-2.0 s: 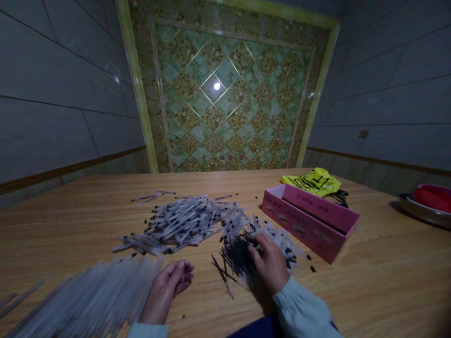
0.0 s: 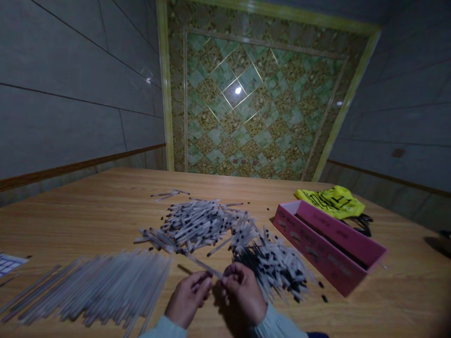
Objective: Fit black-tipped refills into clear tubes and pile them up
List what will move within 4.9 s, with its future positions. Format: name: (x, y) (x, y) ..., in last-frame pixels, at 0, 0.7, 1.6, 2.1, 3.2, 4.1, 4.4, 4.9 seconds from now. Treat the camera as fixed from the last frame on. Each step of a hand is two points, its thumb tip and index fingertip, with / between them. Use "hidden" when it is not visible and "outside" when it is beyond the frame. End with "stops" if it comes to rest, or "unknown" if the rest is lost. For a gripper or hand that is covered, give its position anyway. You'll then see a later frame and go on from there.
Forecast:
clear pen tube: (206, 268) (205, 284) (206, 290) (185, 271) (209, 305) (204, 283) stops
clear pen cap with black tip: hidden (217, 314) (219, 325) (227, 313) hidden hidden hidden hidden
left hand: (209, 278)/(212, 276) (213, 283)/(211, 285) (210, 283)/(209, 286) (198, 271)/(195, 272) (215, 290)/(221, 310) (215, 282)/(208, 281) stops
right hand: (221, 277)/(225, 279) (221, 317)/(212, 337) (222, 312)/(210, 334) (222, 309)/(225, 319) (235, 282)/(234, 284) (228, 294)/(228, 302) (228, 292)/(227, 303) (224, 299)/(229, 300)

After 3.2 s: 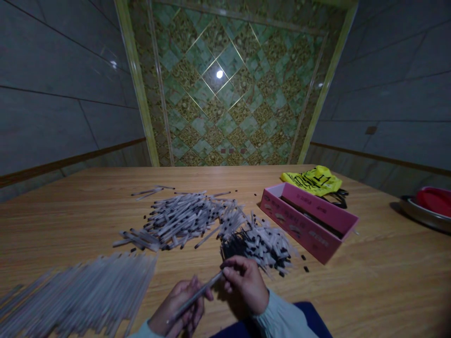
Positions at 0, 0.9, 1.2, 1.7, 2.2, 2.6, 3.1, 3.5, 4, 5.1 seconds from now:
clear pen tube: (197, 296) (191, 275) (191, 276) (191, 276) (191, 275) (191, 276) (191, 275) (185, 273) (191, 275) (141, 267)
left hand: (202, 281)/(209, 297) (201, 273)/(196, 273) (201, 273)/(195, 273) (200, 274)/(193, 273) (199, 272)/(193, 273) (200, 272)/(193, 273) (201, 273)/(193, 273) (193, 268)/(187, 270) (198, 270)/(192, 274) (145, 271)/(141, 266)
right hand: (222, 270)/(221, 271) (215, 282)/(217, 288) (215, 280)/(216, 289) (212, 287)/(217, 286) (215, 281)/(216, 288) (214, 284)/(215, 289) (214, 287)/(217, 289) (219, 287)/(222, 285) (215, 285)/(217, 289) (251, 256)/(253, 257)

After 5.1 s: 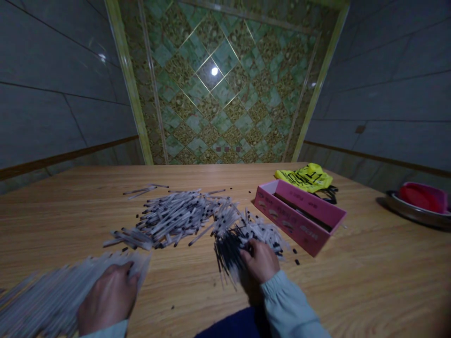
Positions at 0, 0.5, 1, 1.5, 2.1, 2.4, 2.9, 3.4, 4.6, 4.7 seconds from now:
clear pen tube: (201, 235) (201, 235) (197, 232) (183, 238) (177, 266) stops
left hand: (138, 270)/(134, 265) (177, 270)/(181, 269) (180, 272)/(186, 272) (193, 271)/(197, 266) (186, 264)/(188, 260) (186, 266)/(187, 263) (186, 267)/(187, 265) (186, 267)/(187, 269) stops
right hand: (245, 251)/(247, 252) (247, 237)/(244, 233) (193, 248)/(192, 248) (209, 234)/(205, 229) (209, 268)/(208, 271) (210, 265)/(205, 285) (209, 269)/(209, 284) (202, 278)/(204, 284) (201, 281)/(206, 285) (201, 282)/(206, 282)

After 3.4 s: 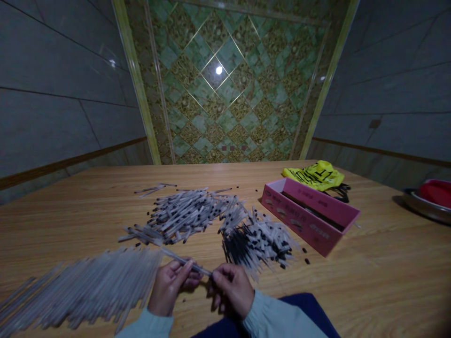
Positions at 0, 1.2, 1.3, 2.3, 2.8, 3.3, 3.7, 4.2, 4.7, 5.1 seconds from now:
clear pen tube: (187, 263) (188, 263) (187, 262) (184, 260) (182, 261) (181, 259) (185, 261) (198, 287) (210, 302) (207, 302)
thin black refill: hidden hidden hidden hidden (216, 299) (217, 277) (218, 262) stops
left hand: (196, 262)/(197, 265) (197, 262)/(197, 265) (196, 262)/(197, 264) (193, 260)/(192, 262) (186, 256)/(187, 261) (186, 255)/(187, 258) (189, 257)/(191, 260) (205, 276)/(207, 289) (213, 302)/(209, 327) (206, 301)/(205, 329)
right hand: (211, 273)/(213, 280) (210, 276)/(215, 281) (210, 278)/(215, 278) (227, 261)/(224, 267) (239, 325)/(244, 325) (253, 258)/(251, 264) (251, 247)/(254, 243) (247, 239)/(245, 238) (223, 268)/(227, 277) (227, 275)/(223, 273)

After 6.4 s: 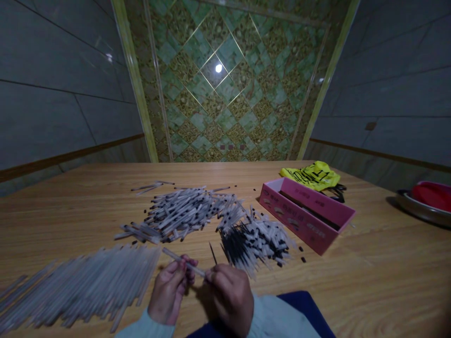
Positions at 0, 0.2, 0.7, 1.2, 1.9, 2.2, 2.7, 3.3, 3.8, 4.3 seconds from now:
clear pen tube: (186, 264) (191, 269) (192, 268) (157, 255) (133, 259) hidden hidden hidden hidden hidden
clear pen tube: hidden hidden hidden hidden hidden hidden hidden (204, 237) (182, 274) (205, 267)
left hand: (190, 262)/(189, 259) (192, 263)/(192, 263) (193, 263)/(194, 263) (165, 250)/(163, 249) (134, 264)/(131, 253) (177, 258)/(180, 257) (172, 263)/(176, 263) (194, 258)/(197, 255) (185, 255)/(193, 255) (197, 276)/(207, 267)
right hand: (205, 288)/(203, 287) (213, 271)/(202, 284) (204, 292)/(210, 307) (248, 236)/(248, 239) (263, 231)/(262, 226) (240, 245)/(235, 239) (206, 244)/(203, 229) (211, 250)/(210, 243) (196, 301)/(195, 299) (219, 257)/(220, 261)

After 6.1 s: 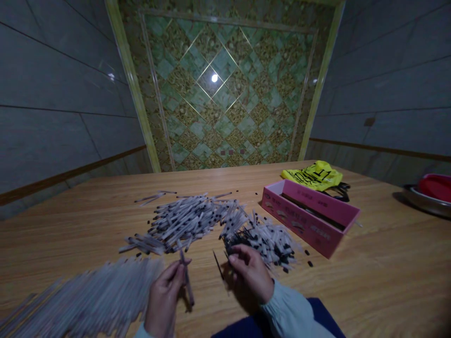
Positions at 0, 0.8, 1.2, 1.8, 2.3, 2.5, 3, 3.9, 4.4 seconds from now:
clear pen tube: (187, 277) (195, 272) (193, 273) (193, 273) (193, 272) (193, 272) (193, 273) (186, 269) (193, 273)
right hand: (231, 255)/(229, 252) (214, 278)/(214, 299) (213, 285)/(215, 291) (213, 289)/(216, 285) (214, 282)/(216, 287) (213, 288)/(217, 282) (214, 280)/(216, 289) (221, 275)/(225, 280) (223, 264)/(216, 282)

